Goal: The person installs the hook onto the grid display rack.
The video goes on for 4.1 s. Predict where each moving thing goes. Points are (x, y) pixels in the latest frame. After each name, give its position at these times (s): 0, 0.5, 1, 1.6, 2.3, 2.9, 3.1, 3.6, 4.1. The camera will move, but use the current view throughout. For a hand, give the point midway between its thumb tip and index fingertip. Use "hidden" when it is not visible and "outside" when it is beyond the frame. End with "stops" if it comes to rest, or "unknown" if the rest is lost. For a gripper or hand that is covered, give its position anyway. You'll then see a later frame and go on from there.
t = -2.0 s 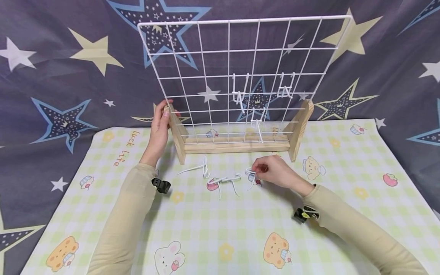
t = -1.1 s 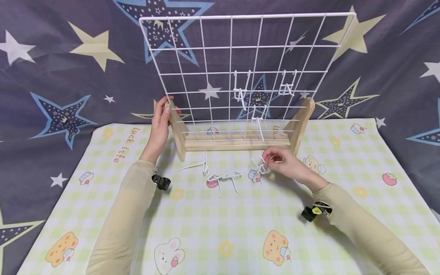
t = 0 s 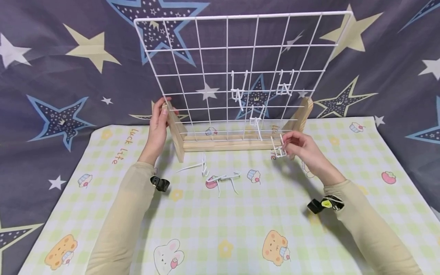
white wire hook: (279, 150) (287, 134) (294, 122) (303, 106) (313, 85) (325, 67) (326, 61) (319, 64) (318, 64)
right hand: (278, 146) (287, 130) (294, 118) (303, 102) (313, 81) (325, 64) (327, 58) (319, 62) (314, 84)

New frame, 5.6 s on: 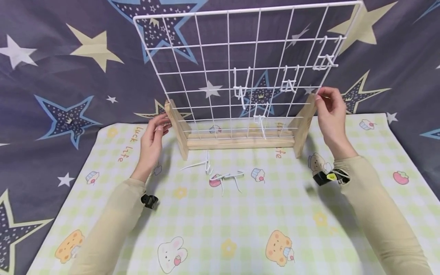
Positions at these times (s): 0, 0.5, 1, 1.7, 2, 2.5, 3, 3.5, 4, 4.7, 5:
white wire hook: (206, 162) (206, 162) (206, 162) (206, 162) (205, 163) (206, 164) (209, 164) (206, 158) (203, 147) (209, 136) (208, 133)
left hand: (159, 120) (167, 134) (175, 152) (190, 161) (194, 164) (190, 168) (190, 162) (187, 155) (184, 150) (188, 142) (188, 140)

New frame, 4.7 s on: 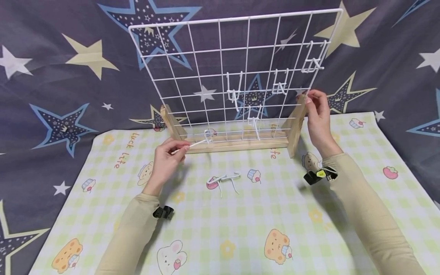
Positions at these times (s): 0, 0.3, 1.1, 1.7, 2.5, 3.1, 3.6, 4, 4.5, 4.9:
white wire hook: (205, 139) (204, 136) (210, 122) (219, 120) (213, 122) stops
left hand: (184, 145) (184, 144) (198, 132) (212, 134) (209, 134) (213, 136) (214, 137) (210, 141) (214, 161) (221, 168)

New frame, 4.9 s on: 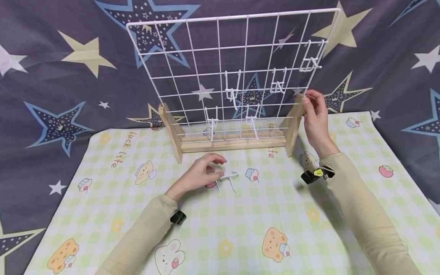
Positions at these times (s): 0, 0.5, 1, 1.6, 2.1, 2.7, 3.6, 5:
white wire hook: (230, 176) (230, 176) (229, 177) (230, 178) (226, 172) (206, 164) (194, 172) (195, 175)
left hand: (219, 167) (221, 175) (220, 175) (221, 173) (218, 169) (199, 164) (184, 170) (188, 174)

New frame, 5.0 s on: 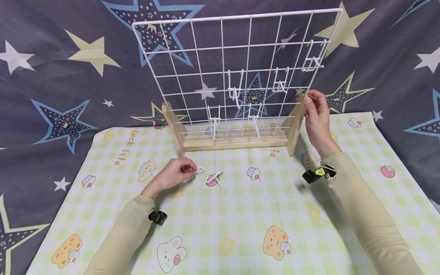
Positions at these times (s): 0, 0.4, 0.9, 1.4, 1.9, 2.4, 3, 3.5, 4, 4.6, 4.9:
white wire hook: (197, 173) (197, 169) (192, 160) (190, 159) (190, 156) (187, 143) (186, 127) (186, 114) (186, 100) (189, 89) (189, 86)
left hand: (190, 172) (189, 168) (185, 160) (184, 156) (183, 153) (179, 141) (177, 125) (176, 112) (176, 98) (179, 86) (179, 84)

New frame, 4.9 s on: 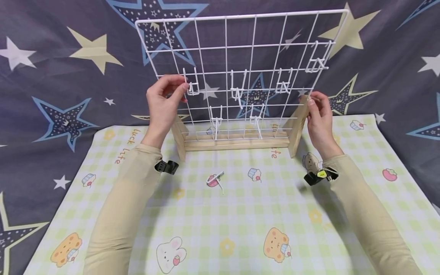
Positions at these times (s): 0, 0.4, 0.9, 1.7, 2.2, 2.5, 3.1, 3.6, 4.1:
left hand: (182, 83) (184, 86) (184, 82) (185, 108) (189, 119) (193, 129) (203, 146) (214, 162) (219, 171)

